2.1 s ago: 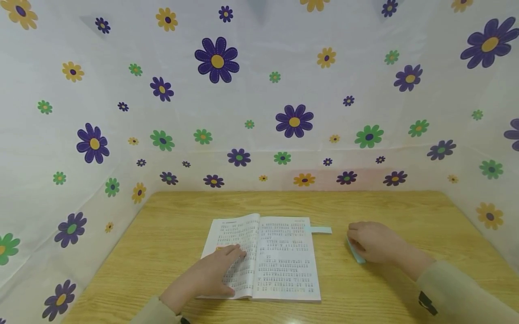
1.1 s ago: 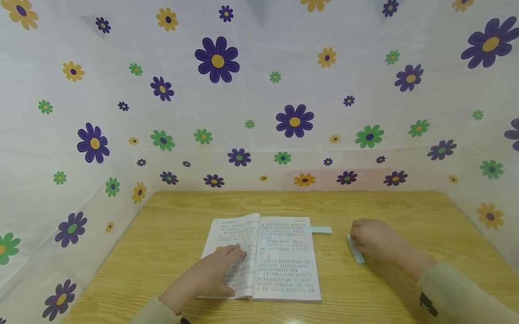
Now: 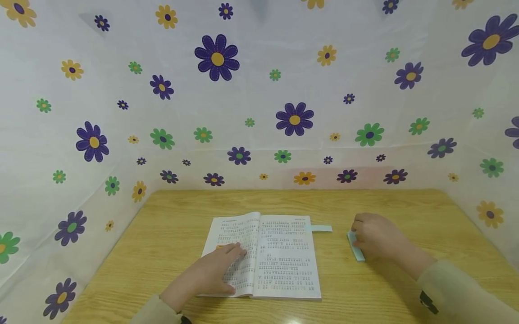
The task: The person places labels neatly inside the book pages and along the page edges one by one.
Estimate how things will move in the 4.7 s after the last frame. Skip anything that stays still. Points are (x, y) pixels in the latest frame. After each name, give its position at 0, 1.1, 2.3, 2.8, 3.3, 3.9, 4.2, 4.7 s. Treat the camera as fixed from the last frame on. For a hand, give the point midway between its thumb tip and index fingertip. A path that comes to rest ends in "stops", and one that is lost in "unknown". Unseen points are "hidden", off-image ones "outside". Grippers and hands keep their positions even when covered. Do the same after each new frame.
light blue sticky label: (354, 238) hidden (355, 229) (354, 232) (353, 230) (351, 230) (348, 231) (344, 229)
right hand: (339, 234) (341, 233) (343, 224) (344, 226) (341, 224) (339, 224) (337, 223) (332, 222)

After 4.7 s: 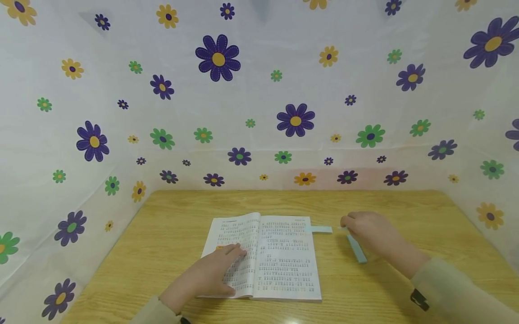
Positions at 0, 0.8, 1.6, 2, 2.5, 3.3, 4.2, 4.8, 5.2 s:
light blue sticky label: (344, 230) (335, 234) (326, 233) (321, 234) (315, 234) (312, 237) (309, 243) stops
right hand: (333, 224) (323, 225) (318, 228) (314, 229) (309, 231) (304, 234) (299, 239) stops

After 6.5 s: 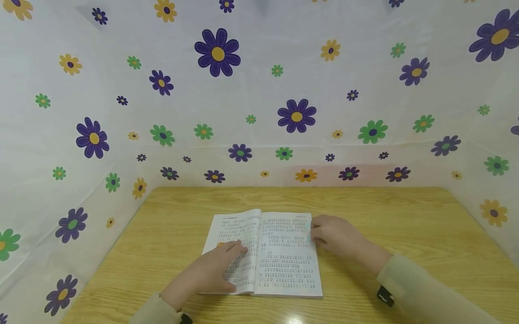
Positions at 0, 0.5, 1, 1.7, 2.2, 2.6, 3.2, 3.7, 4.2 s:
right hand: (302, 235) (301, 235) (299, 235) (298, 235) (299, 234) (300, 235) (302, 238) (308, 241) (316, 240)

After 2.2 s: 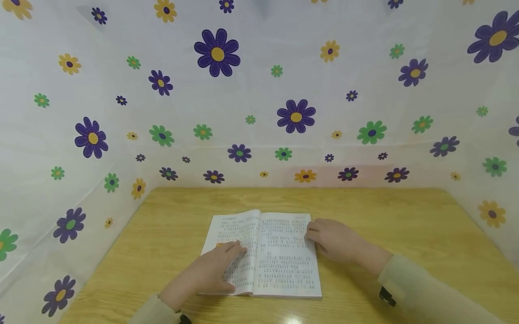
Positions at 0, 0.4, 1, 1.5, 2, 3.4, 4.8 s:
right hand: (298, 235) (300, 236) (302, 238) (307, 241) (315, 240) (340, 239) (341, 243)

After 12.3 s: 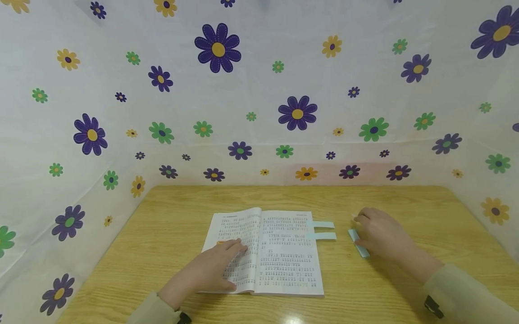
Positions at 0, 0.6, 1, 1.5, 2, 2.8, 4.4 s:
light blue sticky label: (355, 221) (354, 220) (354, 221) (353, 222) (352, 223) (352, 230) (336, 234)

